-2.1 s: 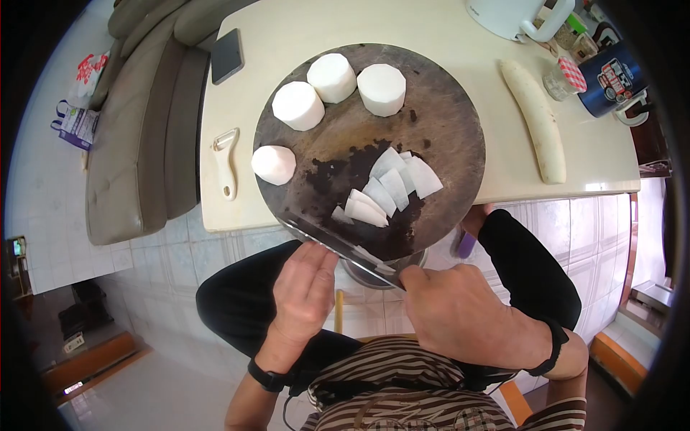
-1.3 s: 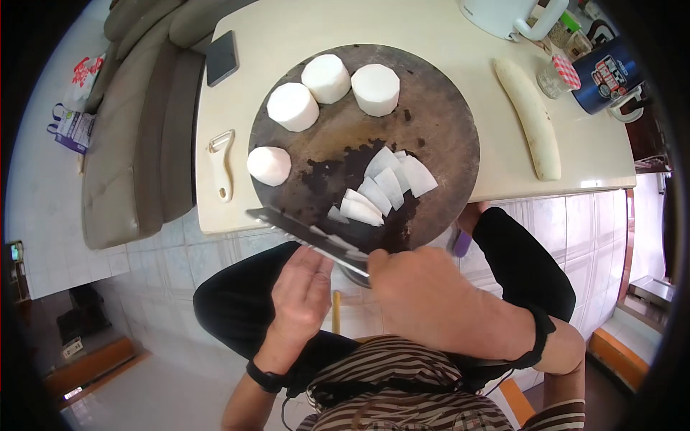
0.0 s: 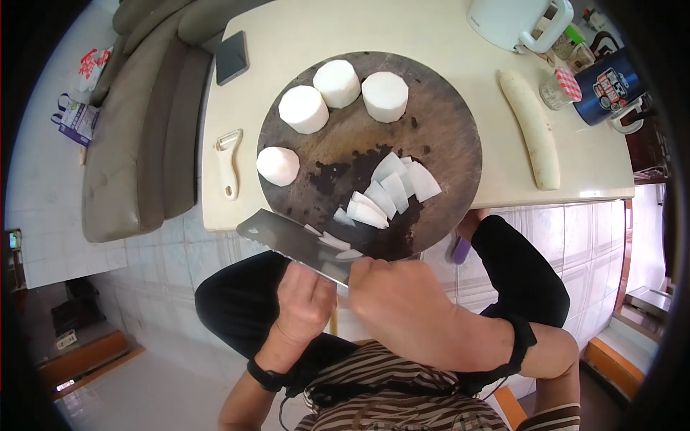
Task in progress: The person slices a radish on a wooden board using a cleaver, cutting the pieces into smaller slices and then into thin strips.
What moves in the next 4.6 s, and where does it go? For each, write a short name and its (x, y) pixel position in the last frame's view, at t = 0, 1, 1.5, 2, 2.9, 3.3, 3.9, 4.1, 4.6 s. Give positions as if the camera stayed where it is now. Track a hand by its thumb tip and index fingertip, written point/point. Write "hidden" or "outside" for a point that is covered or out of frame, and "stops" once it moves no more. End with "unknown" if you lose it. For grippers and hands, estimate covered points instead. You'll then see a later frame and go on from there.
steel cleaver with black handle: (309, 250) (376, 209) (428, 166) (466, 148) (512, 134) (536, 132) (479, 121) (462, 119) (479, 157)
left hand: (327, 276)/(331, 266) (306, 205)/(334, 191) (331, 208)/(334, 185) (366, 230)/(373, 196) (345, 234)/(341, 200) (351, 197)/(353, 164) (348, 196)/(351, 188) (354, 203)/(348, 188) (340, 187)/(350, 179)
right hand: (371, 304)/(372, 286) (412, 258)/(417, 277) (447, 226)/(443, 242) (472, 207)/(468, 225) (510, 193)/(500, 212) (534, 187)/(519, 203) (489, 190)/(492, 183) (472, 186)/(473, 178) (488, 217)/(485, 208)

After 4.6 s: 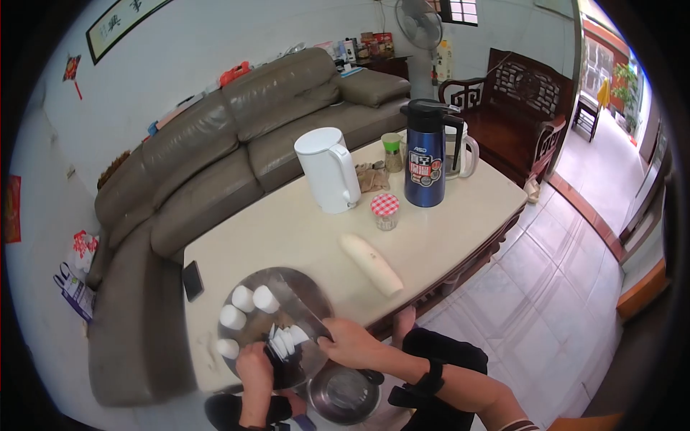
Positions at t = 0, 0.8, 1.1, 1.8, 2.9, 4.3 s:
steel cleaver with black handle: (302, 312) (284, 373) (276, 374) (296, 377) (298, 394) (285, 362)
left hand: (259, 352)/(263, 346) (271, 381)/(271, 375) (269, 387)/(267, 378) (275, 389)/(272, 381) (271, 393)/(269, 381) (268, 381)/(264, 373)
right hand: (320, 339)/(326, 334) (313, 405)/(323, 400) (309, 399)/(308, 390) (322, 404)/(326, 402) (328, 420)/(327, 410) (315, 381)/(325, 388)

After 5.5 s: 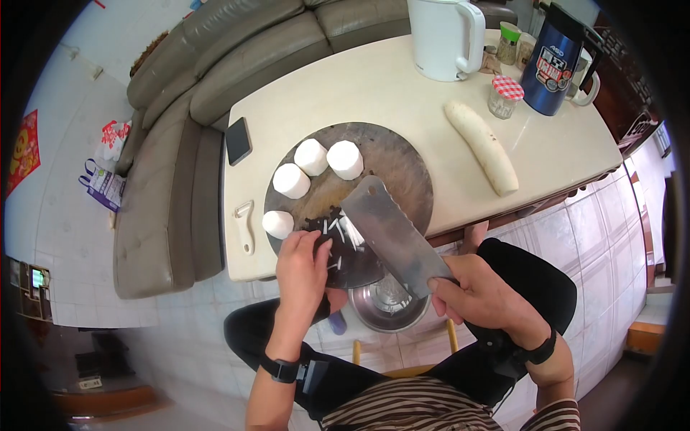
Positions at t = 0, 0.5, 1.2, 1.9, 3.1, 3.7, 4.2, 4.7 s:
steel cleaver with black handle: (399, 242) (411, 235) (290, 333) (238, 345) (226, 340) (250, 331) (254, 324) (256, 321)
thin white radish strip: (325, 226) (321, 241) stops
thin white radish strip: hidden hidden hidden hidden hidden (354, 313) (323, 249) (327, 239)
left hand: (319, 241)/(317, 234) (313, 248)/(314, 243) (234, 360)/(267, 318) (206, 332)/(216, 321) (213, 335)/(218, 323) (227, 332)/(232, 313) (233, 328)/(244, 296) (239, 325)/(248, 291)
right hand: (436, 285)/(444, 303) (447, 284)/(453, 298) (343, 361)/(322, 328) (427, 303)/(430, 299) (421, 297)/(423, 300) (360, 323)/(350, 315) (334, 262)/(322, 255) (346, 272)/(339, 267)

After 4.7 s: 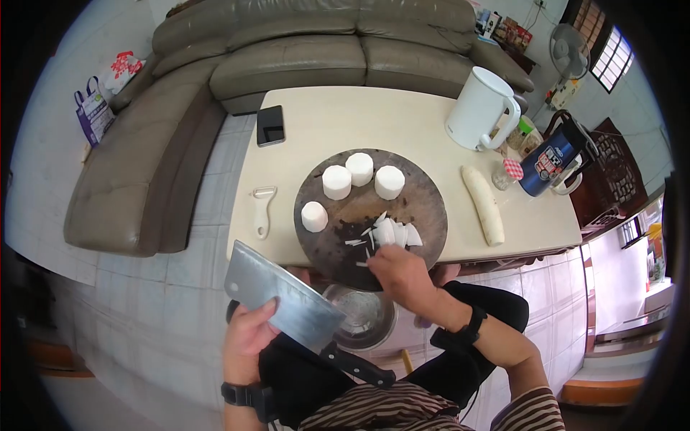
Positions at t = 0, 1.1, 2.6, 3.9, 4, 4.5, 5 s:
steel cleaver with black handle: (291, 304) (392, 271) (362, 259) (351, 257) (356, 259) (362, 266) (381, 229)
left hand: (274, 304)/(284, 271) (401, 290)/(407, 279) (364, 292)/(369, 278) (366, 291)/(368, 278) (365, 289)/(369, 275) (362, 293)/(369, 276) (359, 259)/(365, 242)
right hand: (377, 274)/(374, 268) (437, 308)/(434, 274) (411, 286)/(410, 274) (400, 283)/(400, 277) (405, 282)/(405, 277) (416, 289)/(413, 283) (413, 258)/(418, 259)

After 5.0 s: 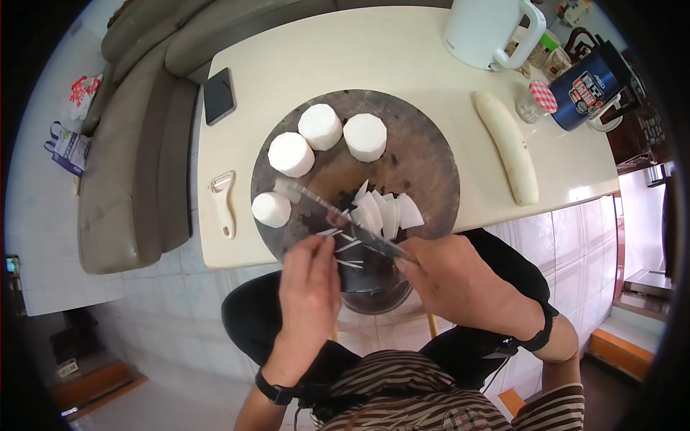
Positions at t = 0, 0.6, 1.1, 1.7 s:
steel cleaver with black handle: (350, 226) (358, 231) (371, 197) (374, 207)
left hand: (332, 262)/(334, 241) (306, 263)/(312, 251) (344, 232)/(343, 205) (312, 230)/(314, 220)
right hand: (400, 267)/(410, 264) (411, 273)/(418, 271) (421, 253)/(427, 253) (426, 260)/(432, 258)

